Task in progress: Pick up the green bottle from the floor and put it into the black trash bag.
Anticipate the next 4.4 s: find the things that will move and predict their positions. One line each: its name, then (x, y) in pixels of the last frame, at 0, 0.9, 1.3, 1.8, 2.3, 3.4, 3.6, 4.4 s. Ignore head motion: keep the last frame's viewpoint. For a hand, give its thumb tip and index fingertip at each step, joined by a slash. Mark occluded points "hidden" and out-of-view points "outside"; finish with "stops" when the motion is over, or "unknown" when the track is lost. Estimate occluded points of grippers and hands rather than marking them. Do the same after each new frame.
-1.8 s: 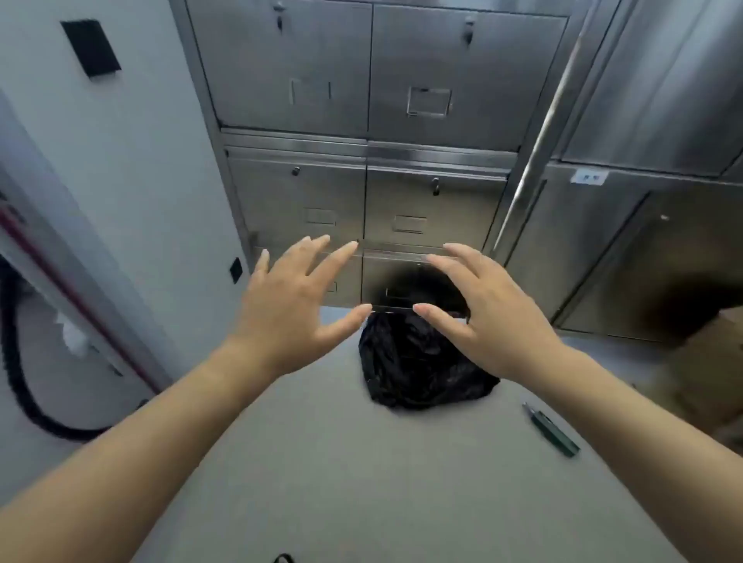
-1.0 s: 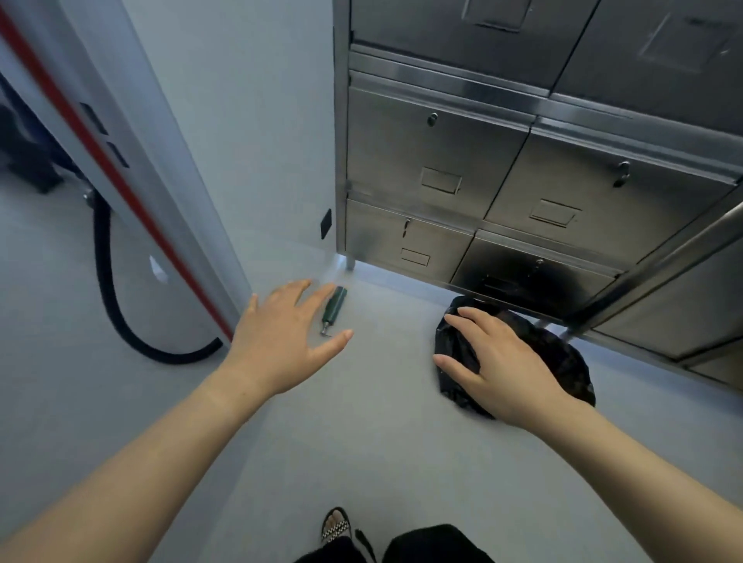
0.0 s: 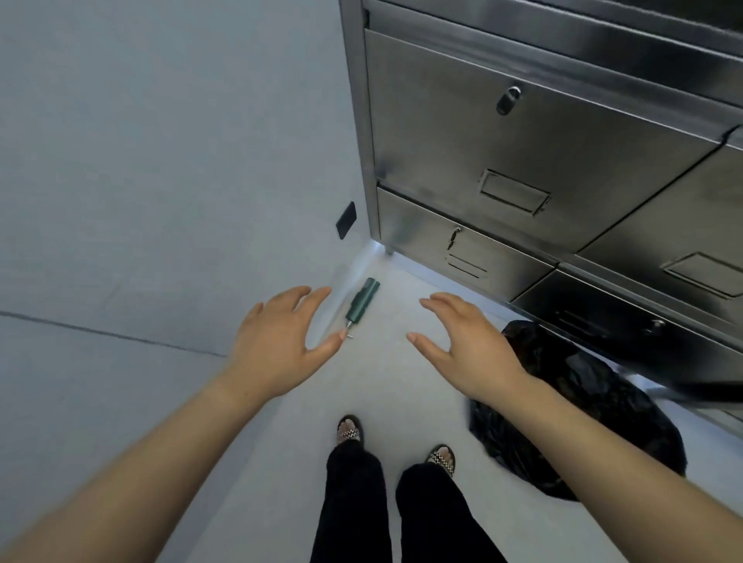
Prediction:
green pump bottle: (362, 302) (362, 300) (359, 294) (372, 313) (445, 347) (579, 430) stops
left hand: (343, 331)/(326, 286) (370, 311)/(364, 300) (369, 310)/(368, 294) (380, 327)/(383, 309) (469, 367)/(482, 345) (722, 485)/outside outside outside
right hand: (411, 333)/(422, 297) (394, 325)/(402, 313) (401, 333)/(410, 323) (410, 350)/(420, 336) (490, 398)/(508, 388) outside outside unknown

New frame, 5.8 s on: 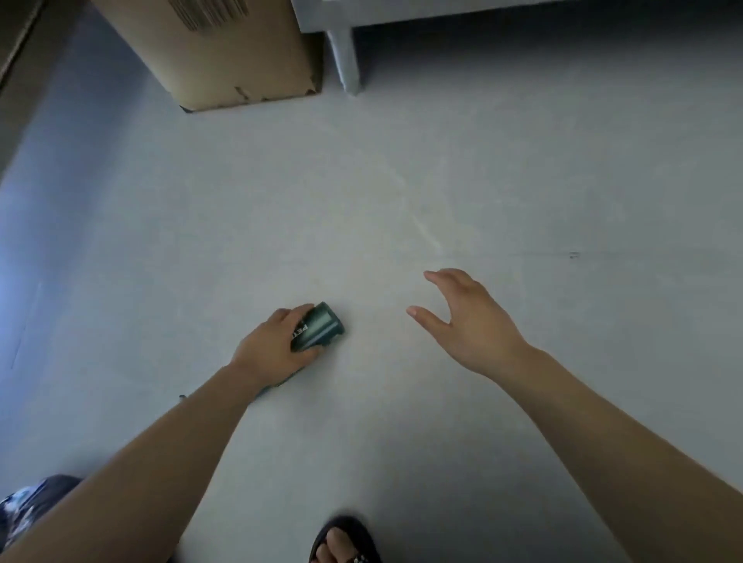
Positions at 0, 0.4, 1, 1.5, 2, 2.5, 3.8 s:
green pump bottle: (300, 339) (316, 282) hidden hidden outside outside hidden
left hand: (320, 345)/(311, 302) (351, 269)/(320, 181) unknown
right hand: (411, 305)/(426, 269) (485, 259)/(502, 223) unknown

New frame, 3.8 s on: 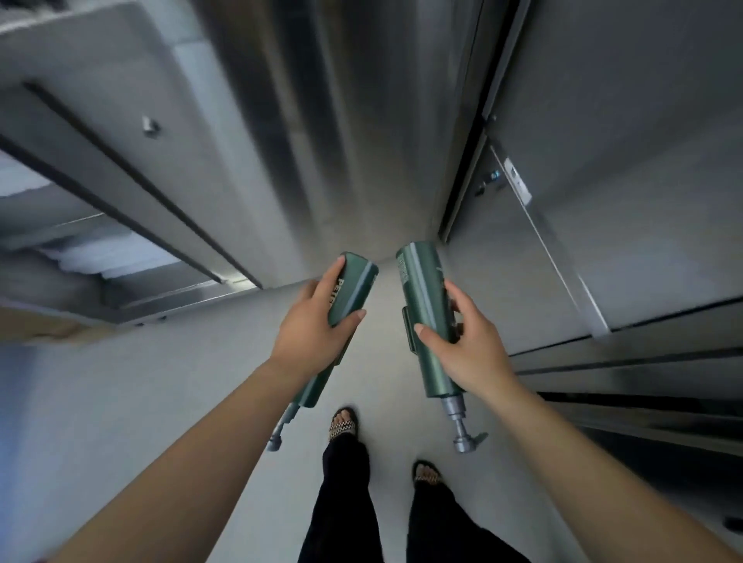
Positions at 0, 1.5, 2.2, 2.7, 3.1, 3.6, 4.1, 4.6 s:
green pump bottle: (333, 331) outside outside outside outside outside outside outside
green pump bottle: (428, 322) outside outside outside outside outside outside outside

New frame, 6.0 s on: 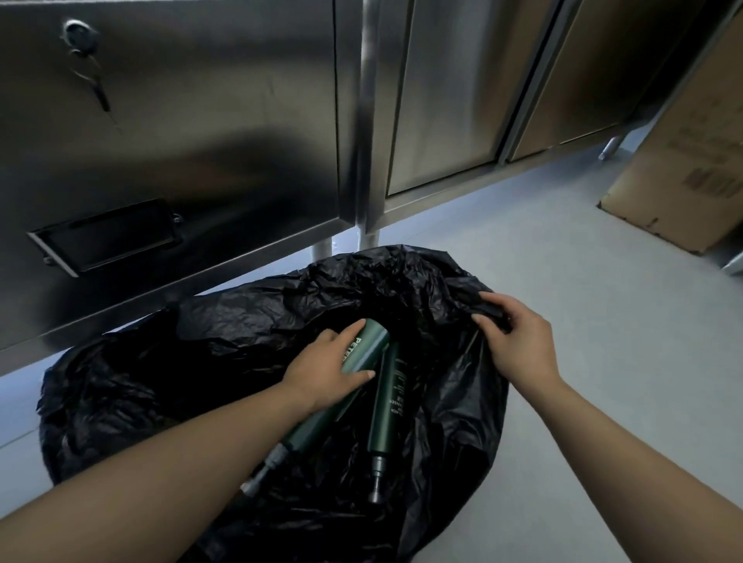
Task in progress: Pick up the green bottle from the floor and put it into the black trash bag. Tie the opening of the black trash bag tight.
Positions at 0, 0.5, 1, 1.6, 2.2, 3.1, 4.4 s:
green pump bottle: (334, 389) (349, 404) stops
black trash bag: (296, 406) (300, 412) (334, 402) (331, 393) (332, 392) (329, 407) (302, 409)
left hand: (376, 369)/(360, 311) (369, 349)/(358, 296) (209, 333)/(200, 298) (116, 365)/(109, 329) (191, 308)/(200, 277) (246, 298)/(253, 285) (344, 321)/(338, 310)
right hand: (472, 316)/(475, 296) (464, 312)/(470, 291) (301, 326)/(306, 299) (257, 338)/(254, 315) (340, 304)/(335, 298) (309, 319)/(313, 282) (431, 367)/(481, 329)

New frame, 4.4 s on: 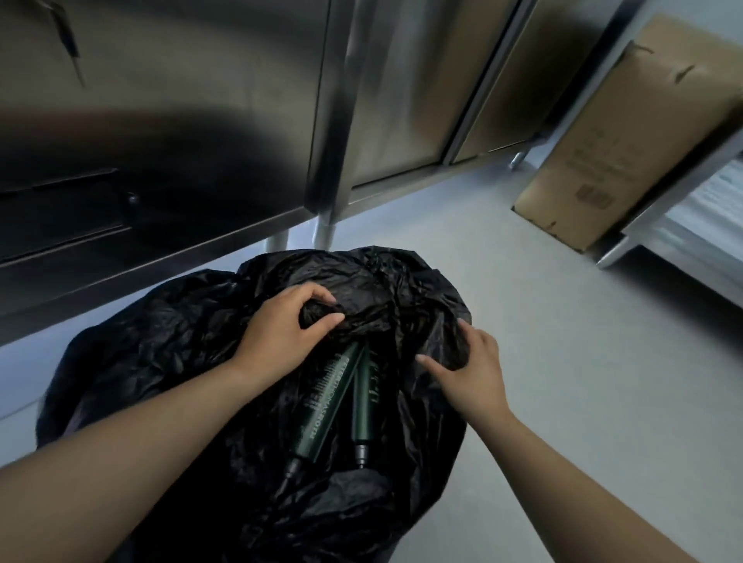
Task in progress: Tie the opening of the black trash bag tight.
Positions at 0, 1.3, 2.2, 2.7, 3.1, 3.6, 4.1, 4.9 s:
black trash bag: (279, 409) (327, 410) (362, 387) (353, 395) (344, 397) (320, 408) (331, 405) (357, 336)
left hand: (343, 316)/(336, 305) (323, 300)/(323, 288) (389, 293)/(394, 283) (363, 320)/(358, 278) (309, 237)/(309, 236) (268, 311)/(270, 293) (324, 317)/(319, 294) (336, 237)/(335, 208)
right hand: (419, 356)/(459, 318) (500, 301)/(500, 302) (572, 258)/(565, 266) (543, 273)/(544, 282) (501, 291)/(530, 259) (413, 328)/(436, 273) (422, 347)/(430, 319) (454, 280)/(465, 246)

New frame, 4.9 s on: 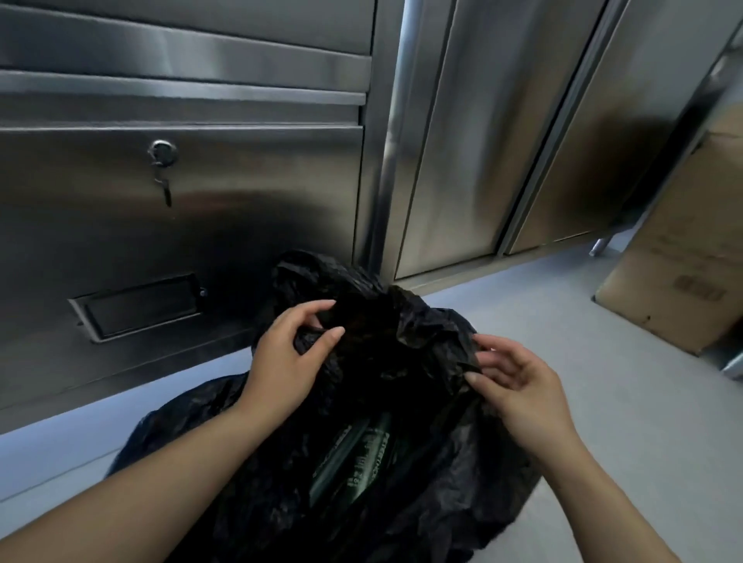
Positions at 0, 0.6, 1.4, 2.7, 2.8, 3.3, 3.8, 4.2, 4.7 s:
black trash bag: (348, 430) (327, 461) (334, 474) (326, 505) (332, 493) (338, 486) (335, 501) (321, 493) (348, 525)
left hand: (338, 330)/(338, 304) (415, 399)/(424, 361) (329, 352)/(329, 340) (311, 358)/(319, 359) (321, 362)/(328, 348) (345, 356)/(356, 339) (344, 364)/(350, 360) (342, 307)/(347, 300) (356, 358)/(362, 357)
right hand: (463, 379)/(469, 344) (448, 407)/(447, 357) (448, 362)/(432, 362) (370, 369)/(382, 398) (406, 364)/(416, 389) (378, 380)/(376, 362) (338, 412)/(340, 387) (392, 403)/(404, 398) (442, 464)/(448, 389)

